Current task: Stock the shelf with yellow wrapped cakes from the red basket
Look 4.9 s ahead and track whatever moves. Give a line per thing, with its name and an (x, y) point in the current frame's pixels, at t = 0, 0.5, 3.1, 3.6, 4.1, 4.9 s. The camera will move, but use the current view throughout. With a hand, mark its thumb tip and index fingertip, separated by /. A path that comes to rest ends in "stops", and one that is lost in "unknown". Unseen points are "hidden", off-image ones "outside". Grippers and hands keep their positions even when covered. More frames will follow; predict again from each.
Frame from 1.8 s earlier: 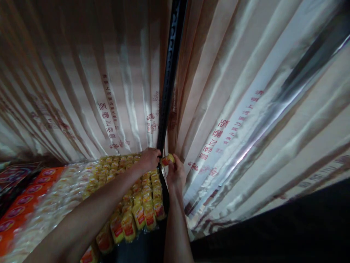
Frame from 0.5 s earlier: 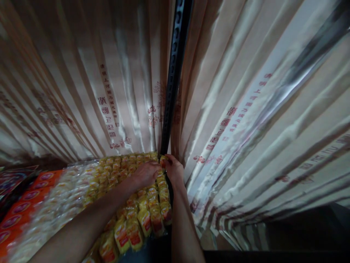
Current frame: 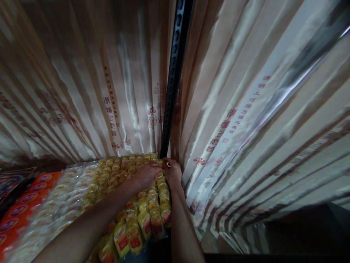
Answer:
right hand: (166, 164)/(163, 159) (173, 167)/(172, 159) unknown

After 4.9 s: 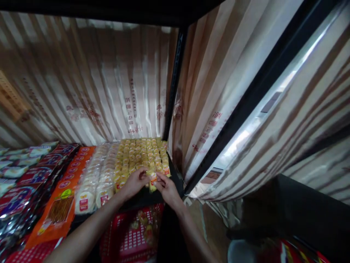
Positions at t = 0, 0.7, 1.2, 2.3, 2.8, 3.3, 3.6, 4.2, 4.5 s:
yellow wrapped cake: (153, 181) (170, 140) (171, 142) (168, 146) (168, 149) (167, 148) stops
left hand: (150, 178)/(151, 172) (171, 141)/(172, 137) (172, 143)/(172, 141) (169, 145)/(167, 144) (168, 146)/(167, 145) (167, 143)/(167, 145) (168, 142)/(168, 143) (168, 165)/(171, 166) (155, 192)/(159, 192)
right hand: (154, 183)/(153, 173) (173, 144)/(173, 140) (173, 145)/(172, 142) (171, 149)/(170, 146) (171, 149)/(169, 148) (169, 149)/(168, 150) (171, 149)/(167, 148) (171, 164)/(169, 162) (160, 189)/(156, 188)

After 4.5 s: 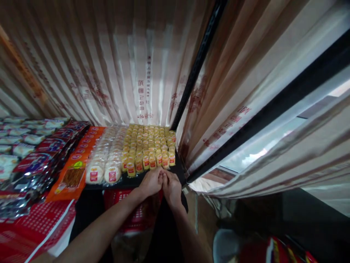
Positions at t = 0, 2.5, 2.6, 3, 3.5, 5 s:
yellow wrapped cake: hidden (132, 197) (133, 199) (153, 190) (173, 148) hidden
right hand: (166, 175)/(162, 173) (143, 206)/(140, 204) (144, 204)/(142, 203) (153, 186)/(148, 185) (177, 149)/(178, 143) (182, 144)/(178, 142)

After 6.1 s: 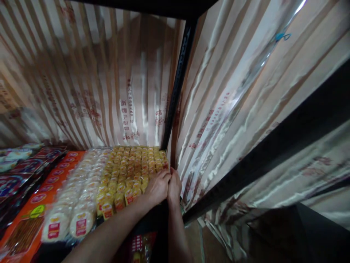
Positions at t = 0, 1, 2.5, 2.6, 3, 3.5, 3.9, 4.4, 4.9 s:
yellow wrapped cake: hidden hidden hidden hidden outside (125, 246) (137, 218) (148, 205) (162, 177)
left hand: (168, 182)/(174, 179) (117, 253)/(121, 247) unknown

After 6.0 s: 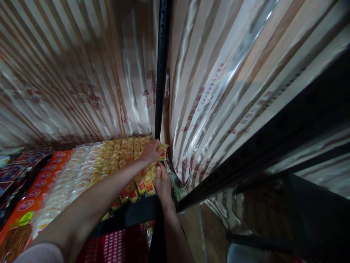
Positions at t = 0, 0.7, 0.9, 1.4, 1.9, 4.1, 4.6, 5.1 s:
left hand: (162, 151)/(162, 148) (162, 157)/(161, 153) (161, 156)/(161, 154) (159, 155)/(159, 153) (158, 165)/(162, 164) unknown
right hand: (160, 168)/(158, 161) (170, 159)/(167, 155) (168, 159)/(164, 155) (166, 158)/(161, 157) (169, 167)/(164, 162) unknown

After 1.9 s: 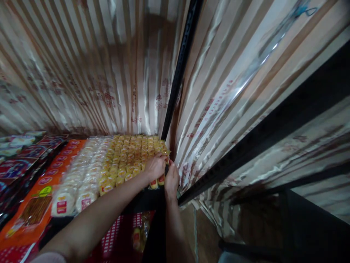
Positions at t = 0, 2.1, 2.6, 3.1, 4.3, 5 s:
yellow wrapped cake: hidden hidden hidden hidden (134, 206) (166, 166)

